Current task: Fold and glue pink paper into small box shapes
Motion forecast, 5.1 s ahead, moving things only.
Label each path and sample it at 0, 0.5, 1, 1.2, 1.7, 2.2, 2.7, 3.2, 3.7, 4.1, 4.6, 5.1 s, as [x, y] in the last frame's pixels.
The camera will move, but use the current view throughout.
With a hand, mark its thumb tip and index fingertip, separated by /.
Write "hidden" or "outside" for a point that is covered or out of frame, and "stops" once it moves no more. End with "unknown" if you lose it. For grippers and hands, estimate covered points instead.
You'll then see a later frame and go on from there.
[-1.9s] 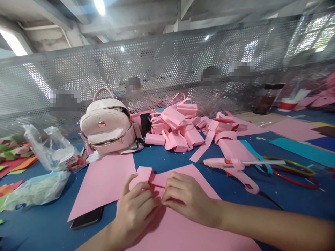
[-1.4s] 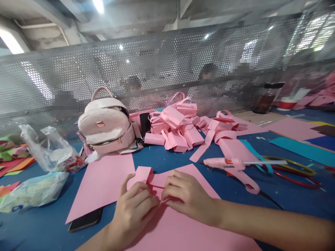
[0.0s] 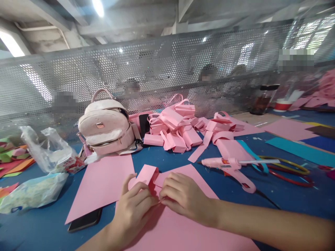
folded pink paper box: [149, 180] [150, 180] [149, 181] [149, 180] [149, 179] [148, 178] [147, 174] [145, 172] stops
left hand: [159, 199]/[161, 203] [157, 201]/[162, 205] [157, 200]/[160, 206] [157, 200]/[160, 206] [156, 200]/[160, 204] [154, 191]/[157, 196] [146, 182]/[151, 188] [142, 181]/[149, 186] stops
right hand: [160, 197]/[161, 199] [160, 204]/[165, 205] [164, 201]/[165, 206] [165, 199]/[165, 206] [161, 201]/[165, 203] [165, 192]/[167, 197] [165, 191]/[160, 193] [166, 195]/[164, 201] [166, 199]/[167, 207] [167, 197]/[171, 206] [166, 196]/[155, 195] [165, 197]/[156, 196]

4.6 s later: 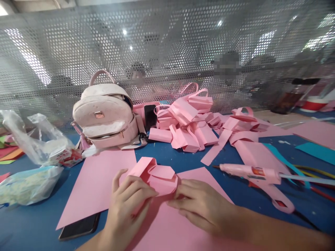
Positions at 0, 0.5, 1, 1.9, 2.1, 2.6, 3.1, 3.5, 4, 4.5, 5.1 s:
right hand: [179, 210]/[165, 206] [178, 211]/[166, 207] [180, 204]/[166, 206] [168, 194]/[165, 199] [168, 195]/[166, 198] [169, 197]/[166, 202] [169, 196]/[164, 201] [169, 196]/[162, 201] [170, 192]/[166, 197] [169, 195]/[164, 197] [172, 191]/[165, 195]

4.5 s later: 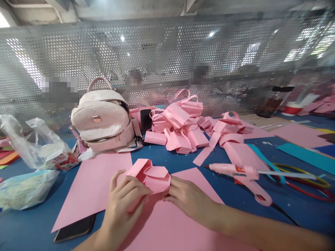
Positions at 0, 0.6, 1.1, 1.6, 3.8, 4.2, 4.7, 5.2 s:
left hand: [141, 189]/[151, 196] [141, 189]/[151, 195] [142, 190]/[151, 196] [141, 190]/[151, 195] [138, 191]/[144, 194] stops
right hand: [163, 193]/[158, 196] [165, 190]/[159, 194] [166, 191]/[156, 189] [164, 196]/[162, 202] outside unknown

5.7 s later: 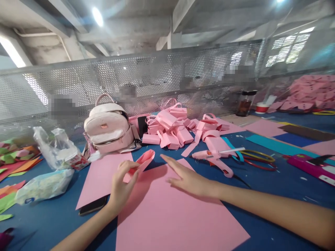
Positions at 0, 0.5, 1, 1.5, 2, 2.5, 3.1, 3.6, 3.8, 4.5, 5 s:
folded pink paper box: [142, 162] [159, 175] [168, 183] [169, 182] [172, 162] [164, 183] [177, 210] [173, 210] [172, 208] [164, 195] [165, 188]
left hand: [137, 170]/[139, 170] [150, 171]/[150, 167] [157, 164]/[151, 182] [159, 162]/[156, 171] [156, 170]/[154, 151] [156, 165]/[155, 156] [162, 178]/[167, 179] [158, 187]/[163, 187] [156, 188]/[162, 184] [152, 182]/[153, 183] [147, 178]/[153, 179]
right hand: [166, 180]/[161, 157] [166, 164]/[175, 172] [168, 159]/[171, 167] [166, 158]/[169, 165] [173, 140]/[179, 146] [169, 153]/[163, 152] [175, 179]/[179, 176] [177, 184]/[177, 187] [174, 185]/[173, 185] [171, 182]/[172, 182] [175, 168]/[170, 172]

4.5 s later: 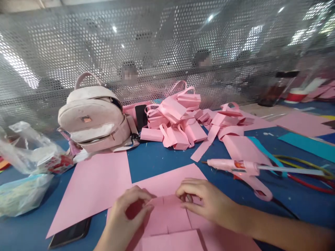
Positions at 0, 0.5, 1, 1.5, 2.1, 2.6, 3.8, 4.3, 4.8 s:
folded pink paper box: [169, 227] [173, 236] [170, 236] [173, 231] [175, 238] [170, 232] [190, 233] [184, 234] [181, 232]
left hand: [151, 203]/[153, 204] [143, 211]/[153, 215] [155, 227]/[148, 183] [154, 216]/[159, 210] [152, 211]/[160, 202] [149, 210]/[160, 194] outside/[158, 173] outside/[172, 189] outside/[180, 200]
right hand: [179, 204]/[180, 204] [189, 197]/[181, 200] [183, 227]/[170, 183] [182, 206]/[184, 214] [185, 203]/[172, 203] [181, 206]/[171, 191] [209, 212]/[193, 204] [202, 240]/[193, 249] [199, 229]/[194, 242]

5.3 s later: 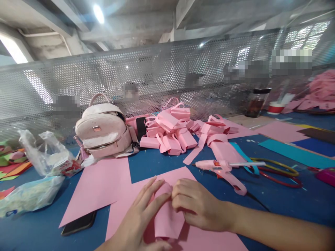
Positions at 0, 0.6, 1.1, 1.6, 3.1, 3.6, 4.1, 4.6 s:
folded pink paper box: [168, 213] [166, 211] [165, 212] [165, 214] [165, 217] [166, 217] [168, 206] [165, 200]
left hand: [172, 247]/[171, 193] outside/[150, 172] [163, 242]/[154, 172] [167, 245]/[167, 186] [171, 240]/[163, 180] unknown
right hand: [182, 204]/[178, 213] [178, 201]/[176, 209] [177, 205]/[175, 212] [176, 208]/[171, 212] [173, 221]/[158, 192] [174, 223]/[161, 197] [170, 212]/[165, 188] [180, 200]/[166, 180]

